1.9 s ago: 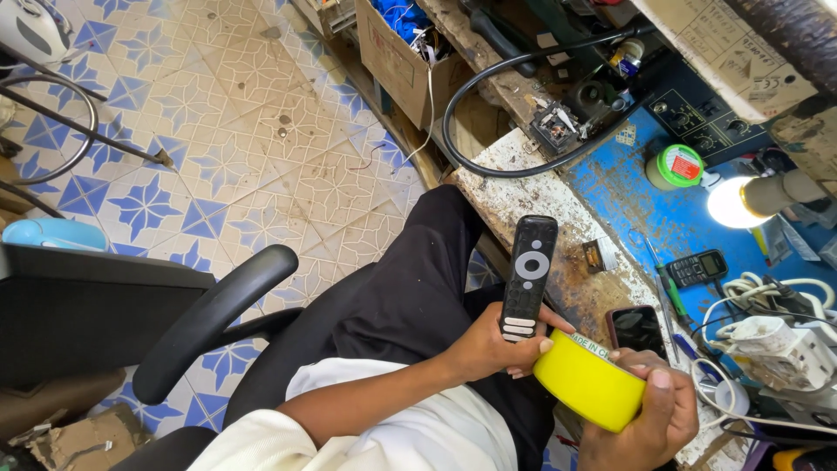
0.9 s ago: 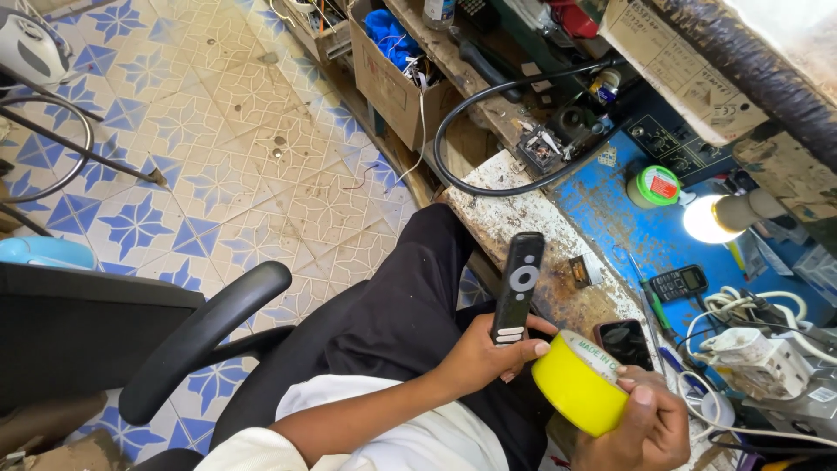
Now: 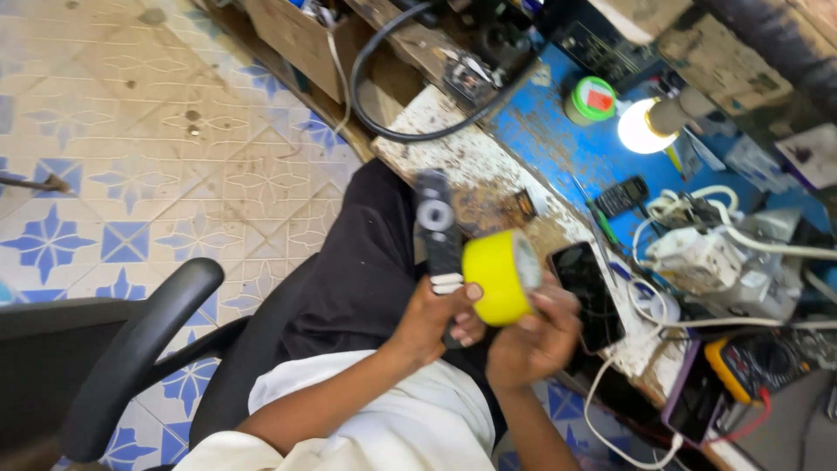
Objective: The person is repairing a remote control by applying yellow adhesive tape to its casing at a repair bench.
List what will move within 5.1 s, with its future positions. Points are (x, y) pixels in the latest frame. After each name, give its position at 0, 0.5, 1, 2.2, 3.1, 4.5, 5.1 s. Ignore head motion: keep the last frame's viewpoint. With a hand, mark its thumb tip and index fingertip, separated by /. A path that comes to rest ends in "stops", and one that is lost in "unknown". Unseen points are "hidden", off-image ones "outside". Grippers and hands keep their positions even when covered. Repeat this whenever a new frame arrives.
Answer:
black remote control: (441, 246) (466, 288) (491, 325) (520, 368) (486, 350) (507, 342) (522, 334)
yellow tape roll: (501, 276) (473, 265) (461, 259) (471, 305) (464, 295) (468, 282) (470, 275)
left hand: (480, 283)/(472, 298) (469, 305)/(460, 306) (453, 306)/(458, 302) (455, 340)/(464, 329) (443, 333)/(445, 334) (457, 319)/(454, 319) (457, 317)/(458, 316)
right hand: (534, 318)/(546, 298) (496, 278)/(497, 260) (490, 274)/(495, 268) (503, 312)/(490, 308) (492, 321)/(468, 313) (500, 310)/(493, 278) (505, 298)/(510, 282)

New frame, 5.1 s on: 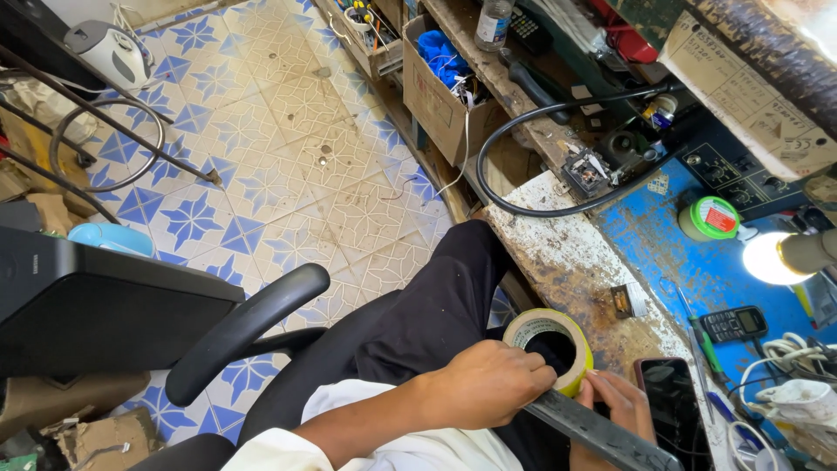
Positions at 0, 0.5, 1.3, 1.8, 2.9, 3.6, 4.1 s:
black remote control: (591, 429) (599, 459) (575, 439) (560, 435) (573, 442) (588, 447) (594, 452)
yellow tape roll: (548, 351) (557, 368) (568, 354) (578, 360) (552, 357) (548, 359) (550, 364)
left hand: (524, 388)/(526, 388) (527, 405)/(534, 403) (504, 390)/(543, 385) (495, 392)/(541, 386) (514, 390)/(530, 390) (521, 397)/(527, 392) (524, 401)/(530, 397)
right hand: (580, 385)/(589, 369) (611, 392)/(608, 402) (617, 391)/(610, 387) (633, 390)/(618, 387) (570, 391)/(584, 386) (583, 386)/(594, 379) (593, 388)/(595, 375)

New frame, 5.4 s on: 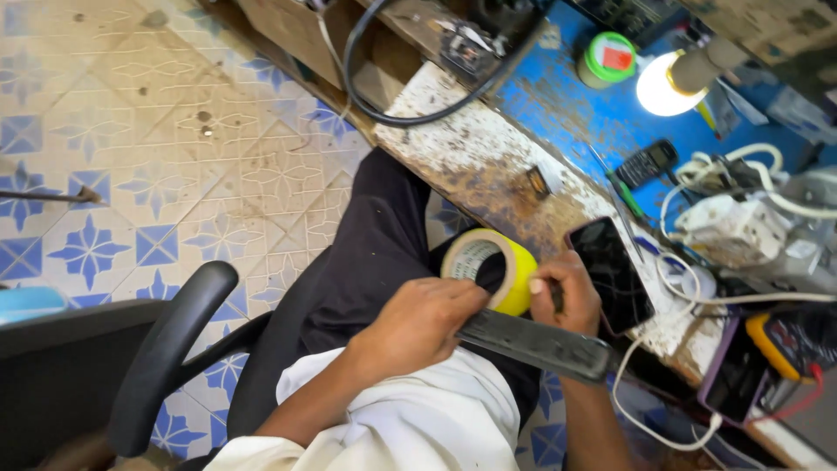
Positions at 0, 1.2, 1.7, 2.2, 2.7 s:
black remote control: (526, 341) (486, 321) (471, 303) (477, 304) (471, 307)
yellow tape roll: (489, 273) (486, 279) (480, 291) (469, 296) (468, 322)
left hand: (461, 319)/(477, 314) (461, 314)/(473, 309) (461, 316)/(464, 311) (455, 321)/(460, 310) (445, 340)/(435, 330)
right hand: (541, 274)/(536, 272) (532, 274)/(527, 276) (522, 270)/(508, 290) (504, 278)/(499, 290) (511, 298)/(519, 316)

